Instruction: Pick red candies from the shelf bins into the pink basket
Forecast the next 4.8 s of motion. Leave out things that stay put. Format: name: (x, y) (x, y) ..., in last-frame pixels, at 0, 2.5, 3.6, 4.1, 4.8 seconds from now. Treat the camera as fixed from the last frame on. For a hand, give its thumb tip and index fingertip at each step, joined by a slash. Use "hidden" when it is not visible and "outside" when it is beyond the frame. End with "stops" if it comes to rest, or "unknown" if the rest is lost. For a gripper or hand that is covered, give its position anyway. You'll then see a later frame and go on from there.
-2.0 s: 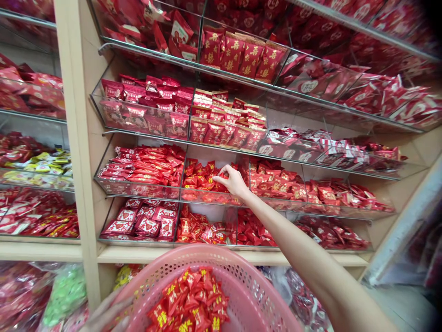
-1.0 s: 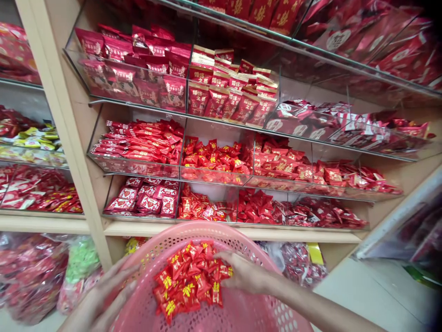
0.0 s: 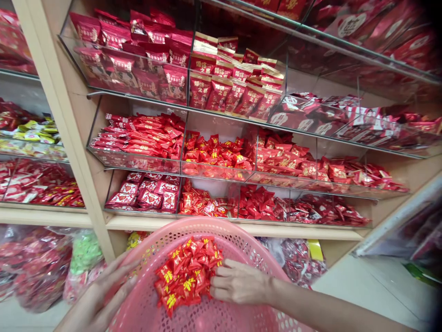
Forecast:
left hand: (131, 287)/(138, 266) (129, 284)/(139, 267) (127, 286)/(136, 266) (122, 287)/(132, 267) (128, 288)/(137, 269)
right hand: (219, 296)/(218, 293) (205, 228)/(203, 212) (192, 280)/(190, 265) (221, 161)/(223, 156) (219, 170)/(223, 167)

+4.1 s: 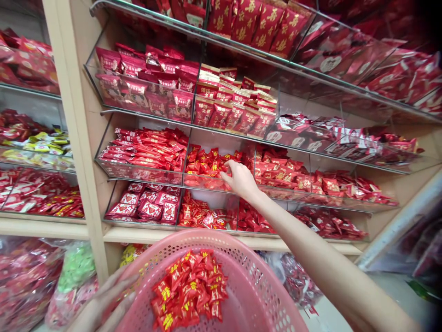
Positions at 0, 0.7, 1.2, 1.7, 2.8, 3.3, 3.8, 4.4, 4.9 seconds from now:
pink perforated plastic basket: (207, 297) (210, 304) stops
red candy with yellow print: hidden hidden (225, 166) (217, 228) hidden hidden hidden hidden hidden
red candy with yellow print: hidden hidden hidden hidden hidden hidden hidden (223, 220) (220, 244)
left hand: (119, 304)/(131, 282) (126, 305)/(136, 284) (129, 303)/(135, 283) (129, 300)/(137, 280) (122, 302)/(133, 281) unknown
right hand: (222, 174)/(224, 169) (219, 182)/(223, 179) (224, 169)/(227, 164) (223, 236)/(218, 213) (210, 296)/(201, 264) (238, 176)/(241, 171) (238, 178)/(236, 170) (223, 224)/(222, 209) (224, 249)/(220, 239)

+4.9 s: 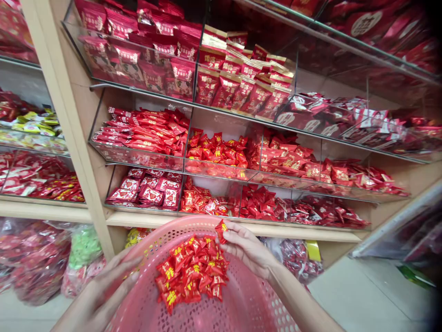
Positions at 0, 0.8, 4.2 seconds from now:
red candy with yellow print: (222, 231) (237, 279) (231, 278)
right hand: (226, 236)/(222, 226) (239, 290)/(235, 272) (242, 213)/(245, 217)

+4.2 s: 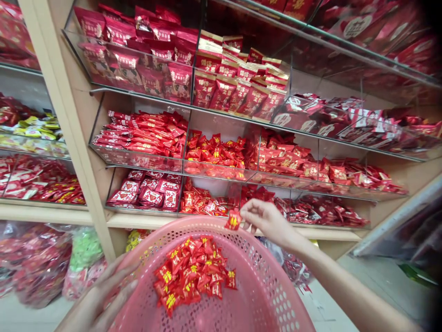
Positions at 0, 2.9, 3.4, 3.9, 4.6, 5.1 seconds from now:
pink perforated plastic basket: (209, 287) (197, 259) (190, 267) (187, 274) (192, 264) (193, 263)
left hand: (128, 288)/(134, 272) (211, 222)/(207, 218) (192, 224)/(192, 220) unknown

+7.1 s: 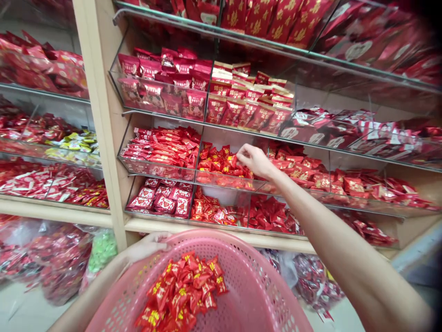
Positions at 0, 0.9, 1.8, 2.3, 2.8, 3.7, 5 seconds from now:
pink perforated plastic basket: (200, 293) (201, 294) (202, 283) hidden hidden (200, 284) (204, 272)
red candy with yellow print: (236, 160) (214, 266) hidden hidden hidden hidden hidden
red candy with yellow print: hidden hidden hidden hidden (231, 157) (202, 260) hidden
right hand: (237, 156)/(239, 159) (215, 258)/(216, 256) (228, 168)/(228, 160) (227, 172)/(228, 161) (228, 160)/(231, 151) (203, 273)/(199, 256) (214, 177)/(222, 173)

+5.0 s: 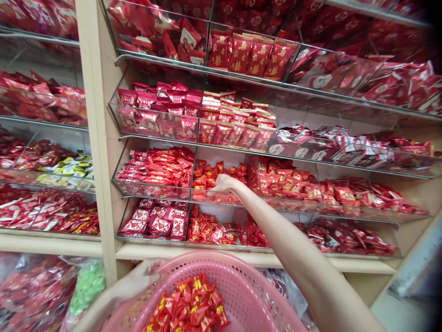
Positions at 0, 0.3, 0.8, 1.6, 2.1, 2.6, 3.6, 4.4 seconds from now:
pink perforated plastic basket: (204, 302) (203, 305) (201, 315) outside outside outside outside (197, 331)
red candy with yellow print: hidden (210, 185) (227, 171) (208, 266) (201, 269) (188, 295) outside hidden
right hand: (210, 195)/(218, 190) (215, 188)/(219, 190) (229, 175)/(228, 175) (212, 251)/(215, 270) (196, 278)/(201, 279) (186, 313)/(187, 288) (176, 320)/(188, 311) (187, 283)/(191, 274)

